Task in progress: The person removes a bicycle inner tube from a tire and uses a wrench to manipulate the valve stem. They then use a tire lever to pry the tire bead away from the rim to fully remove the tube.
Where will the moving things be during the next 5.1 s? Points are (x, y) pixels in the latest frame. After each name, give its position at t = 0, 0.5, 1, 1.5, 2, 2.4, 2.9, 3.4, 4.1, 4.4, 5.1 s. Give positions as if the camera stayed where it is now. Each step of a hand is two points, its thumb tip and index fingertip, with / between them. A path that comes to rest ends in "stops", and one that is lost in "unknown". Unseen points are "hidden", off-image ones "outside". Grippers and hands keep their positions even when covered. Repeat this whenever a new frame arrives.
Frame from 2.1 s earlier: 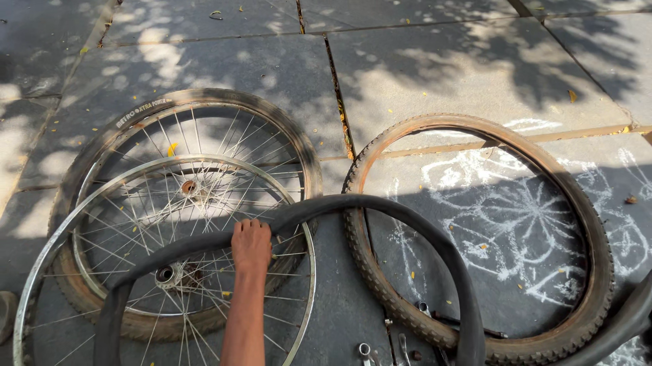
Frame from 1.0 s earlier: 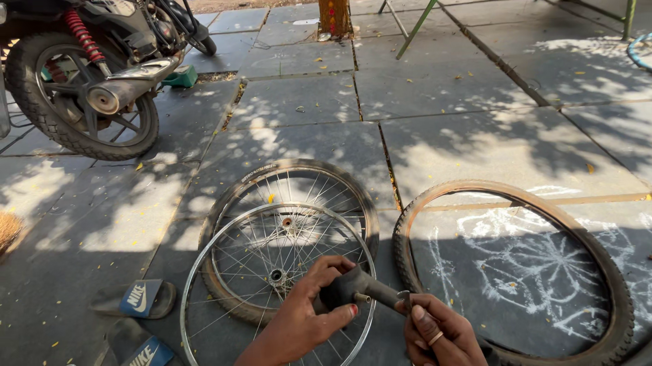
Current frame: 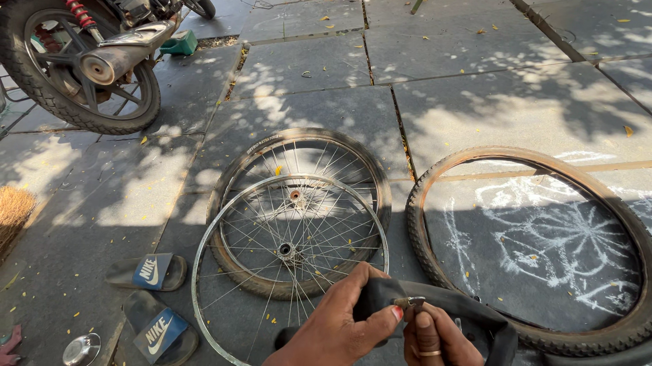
black rubber inner tube: (402, 295) (422, 317) (414, 307) (375, 288) (370, 279) (366, 278) (364, 298) (389, 304) (389, 303) (399, 297) (391, 285)
metal tire lever: (416, 304) (389, 307) (378, 308) (395, 300) (403, 329) stops
metal tire lever: hidden hidden hidden hidden hidden (448, 331) (407, 286) (423, 324) (390, 300) (384, 305) (375, 344)
left hand: (387, 315)/(380, 288) (392, 335)/(387, 279) (368, 340)/(363, 286) (324, 288)/(315, 261) (290, 266)/(270, 251) (297, 268)/(279, 251) (332, 284)/(330, 267) (367, 315)/(371, 293) (355, 296)/(355, 277) (344, 296)/(344, 275) (329, 311)/(326, 263)
right hand: (422, 315)/(413, 305) (400, 323)/(403, 305) (385, 335)/(386, 311) (397, 321)/(394, 324) (453, 335)/(457, 324) (445, 325)/(449, 321) (417, 306)/(411, 297) (413, 316)/(420, 312) (427, 326)/(417, 313) (417, 345)/(398, 329) outside/(436, 362)

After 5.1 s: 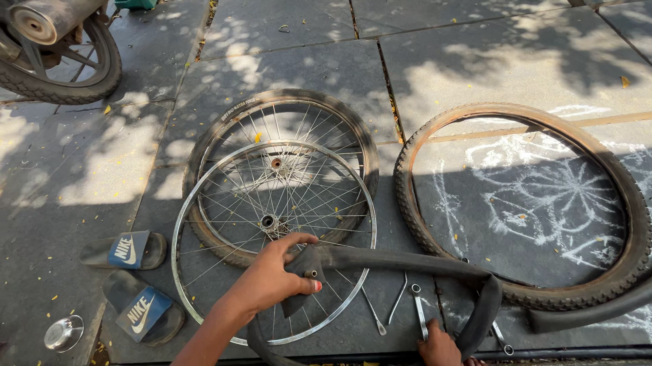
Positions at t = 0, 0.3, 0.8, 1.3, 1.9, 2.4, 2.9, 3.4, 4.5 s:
black rubber inner tube: (382, 259) (379, 265) (374, 273) (375, 273) (386, 269) (376, 262) (371, 266) (360, 270) (388, 277)
long silver ring spanner: (422, 320) (414, 319) (358, 277) (365, 280) (367, 289) (405, 277) (411, 305) (389, 300) (370, 286)
left hand: (318, 289)/(315, 240) (324, 295)/(331, 247) (316, 265)/(306, 213) (324, 267)/(330, 215) (325, 269)/(340, 228) (309, 276)/(314, 198) (292, 270)/(309, 195) (311, 280)/(298, 244) (341, 275)/(355, 259)
right hand: (419, 340)/(430, 327) (409, 322)/(408, 312) (363, 310)/(367, 278) (369, 302)/(369, 278) (375, 304)/(358, 293) (406, 308)/(403, 282) (396, 323)/(393, 312) (380, 315)/(376, 327) (373, 305)/(376, 338)

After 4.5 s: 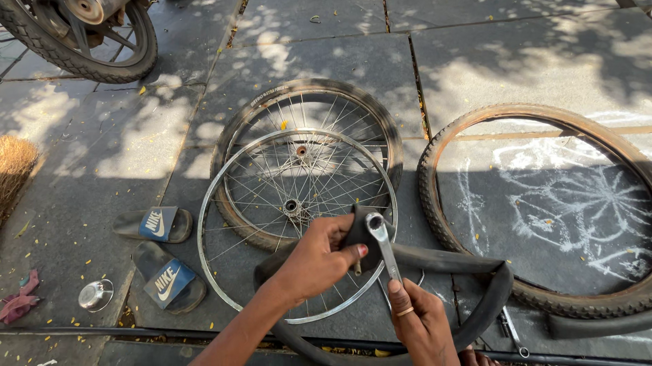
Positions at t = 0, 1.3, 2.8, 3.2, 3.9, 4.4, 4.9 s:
black rubber inner tube: (413, 257) (395, 220) (368, 286) (375, 289) (372, 291) stops
long silver ring spanner: (392, 266) (446, 315) (425, 297) (425, 297) (423, 285) (417, 289) (415, 286)
left hand: (367, 252)/(381, 238) (337, 235)/(346, 222) (409, 298)/(388, 277) (411, 306)/(391, 280) (411, 301)/(399, 270) (384, 281)/(382, 258) (397, 298)/(396, 269)
right hand: (394, 284)/(394, 316) (448, 321)/(452, 316) (455, 356)/(458, 338) (461, 352)/(466, 339) (421, 297)/(431, 290) (421, 295)/(422, 298) (417, 295)/(421, 297)

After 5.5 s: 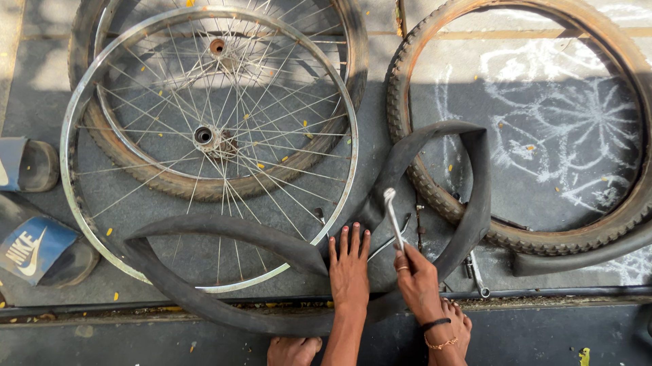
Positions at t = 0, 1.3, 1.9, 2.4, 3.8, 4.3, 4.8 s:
black rubber inner tube: (326, 259) (324, 259) (322, 259) (322, 259) (323, 279) (323, 284) (364, 197)
bare silver spoked wheel rim: (206, 137) (206, 137) (206, 137) (206, 137) (206, 137) (206, 137) (209, 50)
long silver ring spanner: (398, 239) (393, 244) (395, 243) (391, 244) (433, 283) (430, 279) (440, 197)
loose knobby bicycle tire: (524, 122) (524, 122) (524, 122) (524, 122) (524, 122) (524, 122) (524, 98)
left hand: (354, 272)/(366, 232) (353, 266)/(366, 229) (348, 271)/(363, 231) (348, 273)/(364, 232) (300, 268)/(238, 256) (269, 260)/(205, 286) (276, 203)/(216, 219)
right hand: (399, 253)/(399, 245) (395, 254)/(399, 266) (395, 253)/(396, 271) (395, 251)/(395, 267) (411, 289)/(414, 319) (403, 286)/(414, 302) (418, 198)/(426, 213)

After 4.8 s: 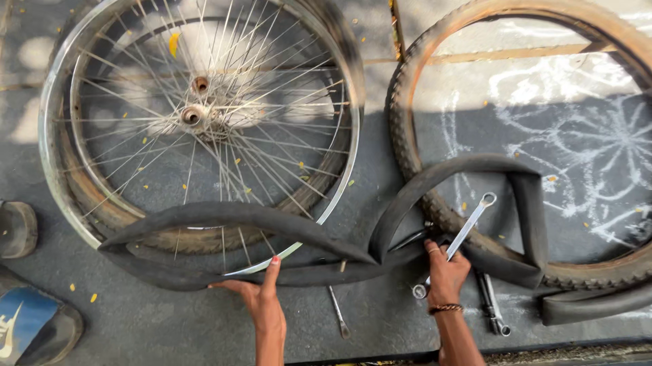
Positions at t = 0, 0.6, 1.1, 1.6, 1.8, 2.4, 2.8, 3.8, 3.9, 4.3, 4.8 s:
black rubber inner tube: (372, 260) (382, 198) (448, 203) (448, 203) (448, 203) (448, 203) (448, 203) (448, 203) (448, 203) (397, 202) (342, 100)
bare silver spoked wheel rim: (194, 118) (221, 93) (274, 85) stops
long silver ring spanner: (455, 244) (454, 230) (464, 270) (441, 194) (438, 234) (394, 163) (406, 88) (424, 121) (435, 107) (418, 161) (425, 164)
metal tire lever: (337, 310) (337, 310) (326, 273) (331, 206) stops
loose knobby bicycle tire: (540, 140) (540, 114) (550, 101) stops
left hand: (276, 262)/(212, 281) (300, 230)/(236, 242) (336, 283)/(327, 286) (357, 198)/(333, 188) (293, 160)/(271, 161) (194, 222)/(186, 213) (279, 168)/(258, 99) (271, 146)/(266, 110) (295, 165)/(286, 122) (308, 211)/(310, 158) (309, 152)/(301, 104)
right hand: (430, 243)/(441, 261) (437, 237)/(448, 252) (468, 278)/(473, 280) (442, 208)/(453, 222) (438, 240)/(445, 260) (411, 182)/(408, 218) (427, 105)/(411, 142) (432, 106)/(422, 118) (443, 103)/(432, 116) (438, 166)/(425, 170) (436, 165)/(427, 176)

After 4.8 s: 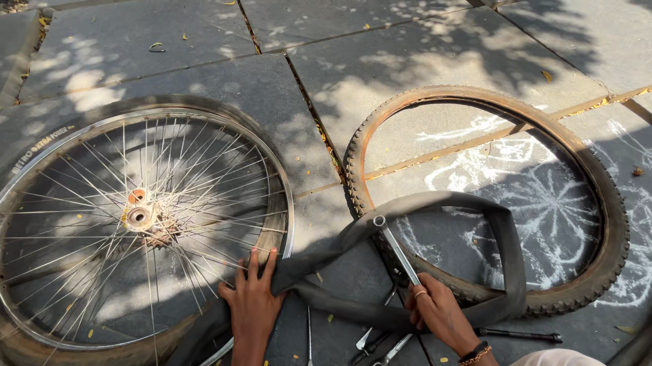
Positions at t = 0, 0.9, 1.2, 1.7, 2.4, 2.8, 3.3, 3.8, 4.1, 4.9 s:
black rubber inner tube: (301, 266) (324, 257) (343, 238) (333, 238) (339, 242) (347, 287) (343, 272) (349, 270) (354, 249) (331, 225)
bare silver spoked wheel rim: (139, 218) (139, 218) (139, 218) (139, 218) (139, 218) (139, 218) (147, 214) (144, 190) (170, 198) (170, 198)
long silver ring spanner: (410, 272) (397, 289) (407, 276) (383, 279) (378, 293) (393, 291) (384, 291) stops
left hand: (289, 292)/(273, 246) (327, 312)/(329, 276) (333, 327)/(339, 304) (348, 337)/(326, 342) (304, 260)/(303, 239) (294, 351)/(278, 343) (284, 324)/(277, 303) (272, 282)/(281, 265) (284, 295)/(281, 279) (295, 336)/(288, 316)
right hand: (416, 283)/(411, 295) (400, 297)/(398, 295) (407, 286)/(412, 280) (386, 291)/(389, 285) (388, 301)/(385, 294) (395, 296)/(396, 284) (464, 291)/(507, 275) (454, 281)/(486, 261) (439, 282)/(437, 273) (395, 325)/(383, 309)

